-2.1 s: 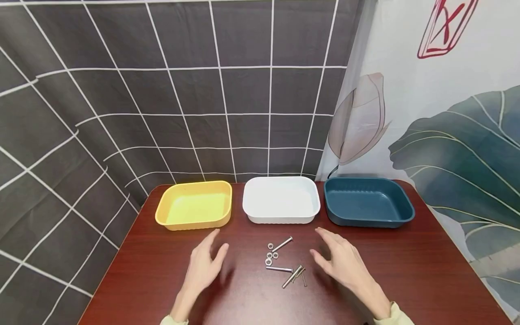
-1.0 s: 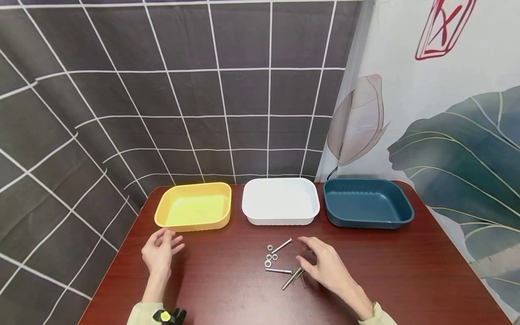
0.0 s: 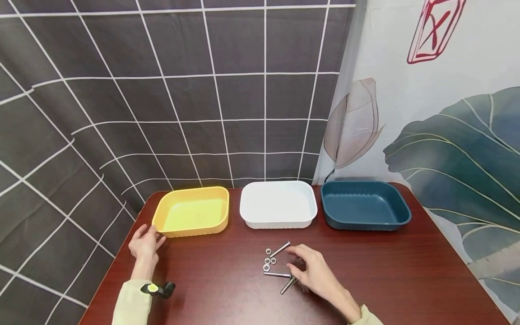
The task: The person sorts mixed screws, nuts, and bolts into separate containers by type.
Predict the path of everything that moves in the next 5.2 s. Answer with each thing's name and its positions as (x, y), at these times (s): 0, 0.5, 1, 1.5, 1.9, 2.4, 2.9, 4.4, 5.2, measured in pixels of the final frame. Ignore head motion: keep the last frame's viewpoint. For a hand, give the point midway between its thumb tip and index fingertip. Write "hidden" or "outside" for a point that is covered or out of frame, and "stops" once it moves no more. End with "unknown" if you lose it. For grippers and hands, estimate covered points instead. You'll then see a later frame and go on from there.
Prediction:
silver bolt: (277, 274) (277, 274) (277, 274) (276, 275) (276, 274) (276, 276) (275, 276) (220, 218) (201, 215)
right hand: (291, 260) (285, 265) (280, 270) (277, 275) (276, 276) (277, 279) (277, 279) (225, 220) (206, 217)

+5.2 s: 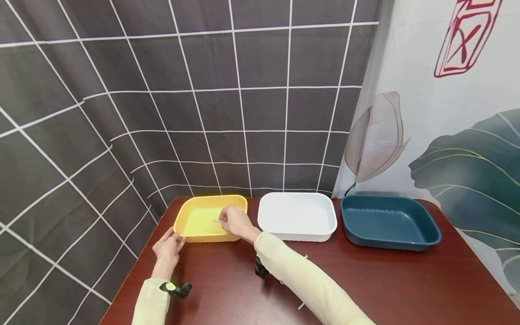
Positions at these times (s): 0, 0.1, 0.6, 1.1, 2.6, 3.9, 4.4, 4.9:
silver bolt: (220, 221) (220, 221) (222, 232) stops
right hand: (225, 223) (225, 223) (233, 216) (254, 219) (298, 249) (298, 263) (299, 265) (299, 267)

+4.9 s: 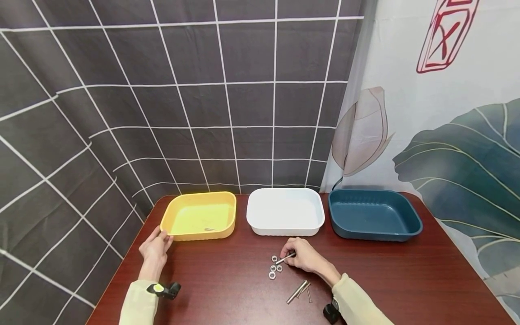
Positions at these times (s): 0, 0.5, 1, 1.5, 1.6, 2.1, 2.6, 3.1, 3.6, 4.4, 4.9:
silver bolt: (285, 258) (285, 258) (283, 254) (272, 245) (269, 242) (253, 232) (236, 226) (220, 221) (210, 220) (213, 224) (210, 212)
right hand: (288, 262) (289, 260) (285, 258) (275, 248) (273, 246) (256, 235) (240, 228) (224, 222) (214, 221) (216, 215) (241, 220)

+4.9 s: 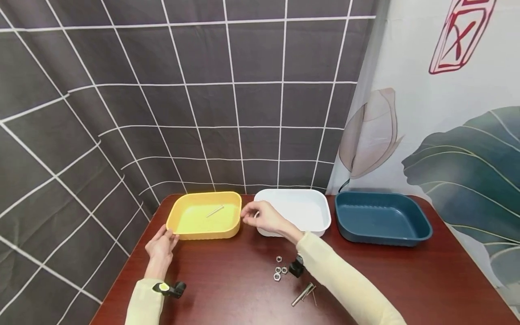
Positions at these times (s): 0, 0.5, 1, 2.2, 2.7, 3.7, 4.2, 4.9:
thick silver bolt: (302, 294) (302, 294) (302, 294) (304, 294) (303, 294) (299, 291) (294, 270) (269, 244)
right hand: (246, 220) (284, 252) (296, 268) (304, 298) (303, 301) (303, 294) (299, 274) (273, 249)

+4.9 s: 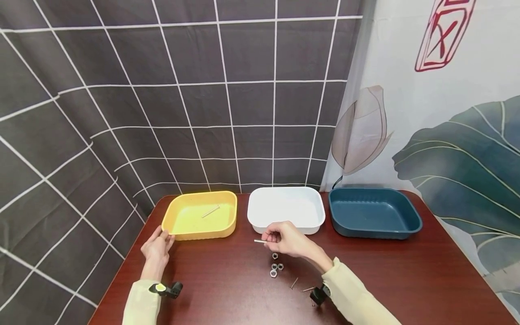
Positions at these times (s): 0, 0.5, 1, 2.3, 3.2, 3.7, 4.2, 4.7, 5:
thick silver bolt: (264, 241) (237, 229) (223, 218) (208, 215) (221, 210) stops
left hand: (165, 229) (164, 229) (164, 230) (165, 229) (165, 230) (164, 230) (158, 231) (209, 227) (230, 228)
right hand: (268, 246) (241, 233) (227, 222) (212, 218) (244, 205) (287, 215) (307, 230) (318, 244) (321, 255)

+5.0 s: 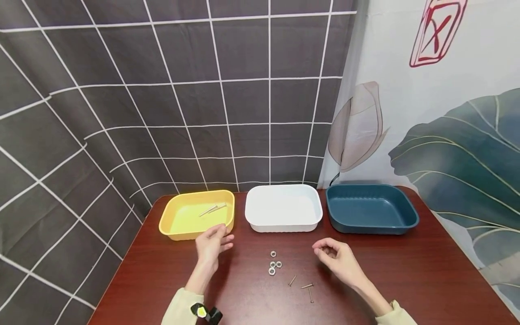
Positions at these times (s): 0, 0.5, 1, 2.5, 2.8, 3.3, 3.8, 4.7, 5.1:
small thin screw: (306, 286) (306, 286) (306, 286) (307, 286) (307, 286) (308, 285) (309, 255) (298, 212) hidden
left hand: (227, 227) (243, 224) (249, 220) stops
right hand: (318, 252) (319, 264) (320, 276) (312, 289) (312, 289) (314, 288) (317, 259) (306, 215) (302, 209)

